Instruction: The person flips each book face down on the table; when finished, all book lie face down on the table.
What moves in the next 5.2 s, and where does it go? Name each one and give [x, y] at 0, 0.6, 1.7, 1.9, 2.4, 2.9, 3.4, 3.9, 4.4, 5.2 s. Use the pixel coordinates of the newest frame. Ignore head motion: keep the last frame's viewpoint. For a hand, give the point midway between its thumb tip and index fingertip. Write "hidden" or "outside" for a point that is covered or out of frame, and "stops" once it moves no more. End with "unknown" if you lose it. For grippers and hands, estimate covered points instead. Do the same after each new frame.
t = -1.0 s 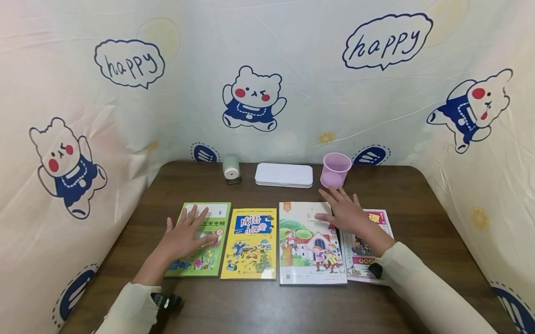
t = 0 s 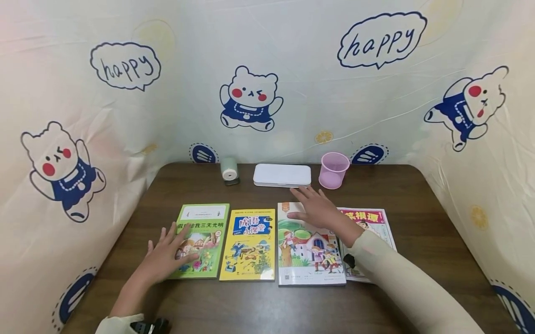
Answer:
left hand: [185, 239] [174, 251] [169, 259] [168, 258] [169, 257] [167, 256] [164, 251] [162, 242] [163, 239] [168, 241]
right hand: [282, 203] [257, 203] [216, 211] unknown

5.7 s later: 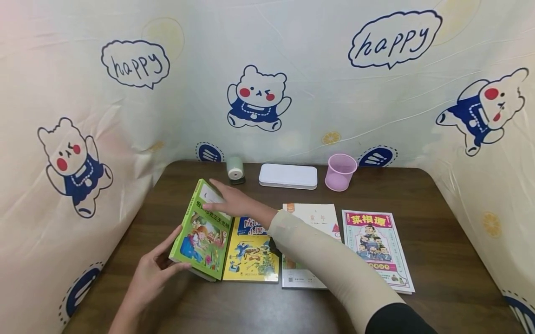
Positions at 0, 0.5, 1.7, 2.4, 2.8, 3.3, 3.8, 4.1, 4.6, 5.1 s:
green book: [204, 228] [207, 228] [199, 227] [197, 233] [195, 237] stops
left hand: [178, 243] [183, 244] [184, 252] [200, 257] [203, 262] [204, 262] [204, 267] [205, 268] unknown
right hand: [198, 191] [197, 184] [197, 191] [211, 202] [215, 209] [217, 211] [218, 214] [219, 215] [221, 214] [231, 214]

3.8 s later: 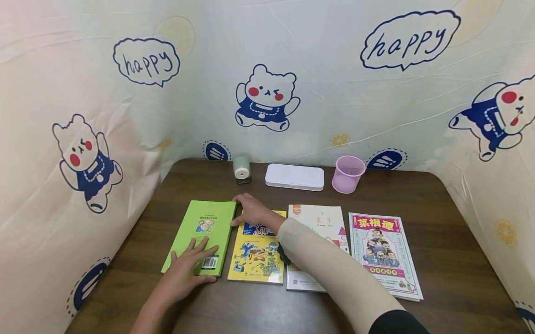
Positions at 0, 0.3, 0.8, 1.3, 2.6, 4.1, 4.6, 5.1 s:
right hand: [224, 211] [225, 212] [227, 212] [236, 212] [269, 215] stops

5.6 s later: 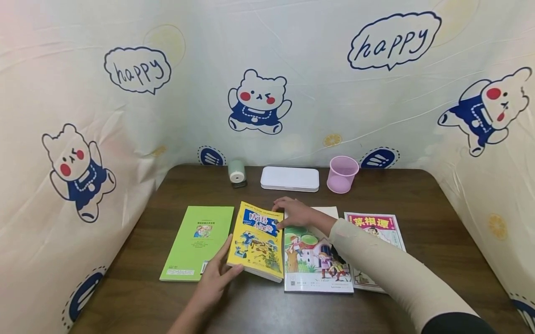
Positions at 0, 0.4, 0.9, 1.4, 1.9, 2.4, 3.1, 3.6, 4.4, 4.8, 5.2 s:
yellow book: [257, 240] [257, 239] [257, 238] [255, 236] [253, 234] [249, 234] [242, 233] [238, 233] [249, 236] [251, 238] [254, 241]
left hand: [229, 249] [231, 247] [231, 248] [232, 248] [231, 249] [233, 250] [229, 254] [232, 255] [243, 255] [243, 262] [242, 265]
right hand: [266, 220] [266, 219] [266, 218] [256, 213] [243, 203] [236, 196] [232, 194] [237, 196] [249, 199] [255, 202] [259, 205]

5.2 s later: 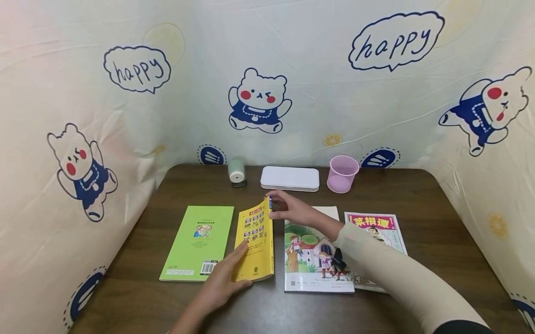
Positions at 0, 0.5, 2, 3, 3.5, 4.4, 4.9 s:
right hand: [259, 205] [267, 212] [266, 218] [281, 215] [297, 214] [322, 211] [322, 212]

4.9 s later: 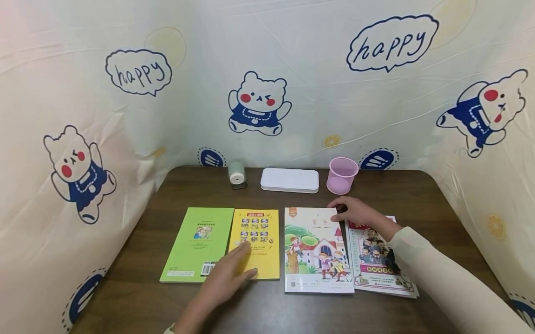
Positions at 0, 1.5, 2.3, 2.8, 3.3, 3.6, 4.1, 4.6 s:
right hand: [323, 213] [322, 213] [323, 213] [323, 213] [322, 213] [322, 213] [315, 212] [299, 203]

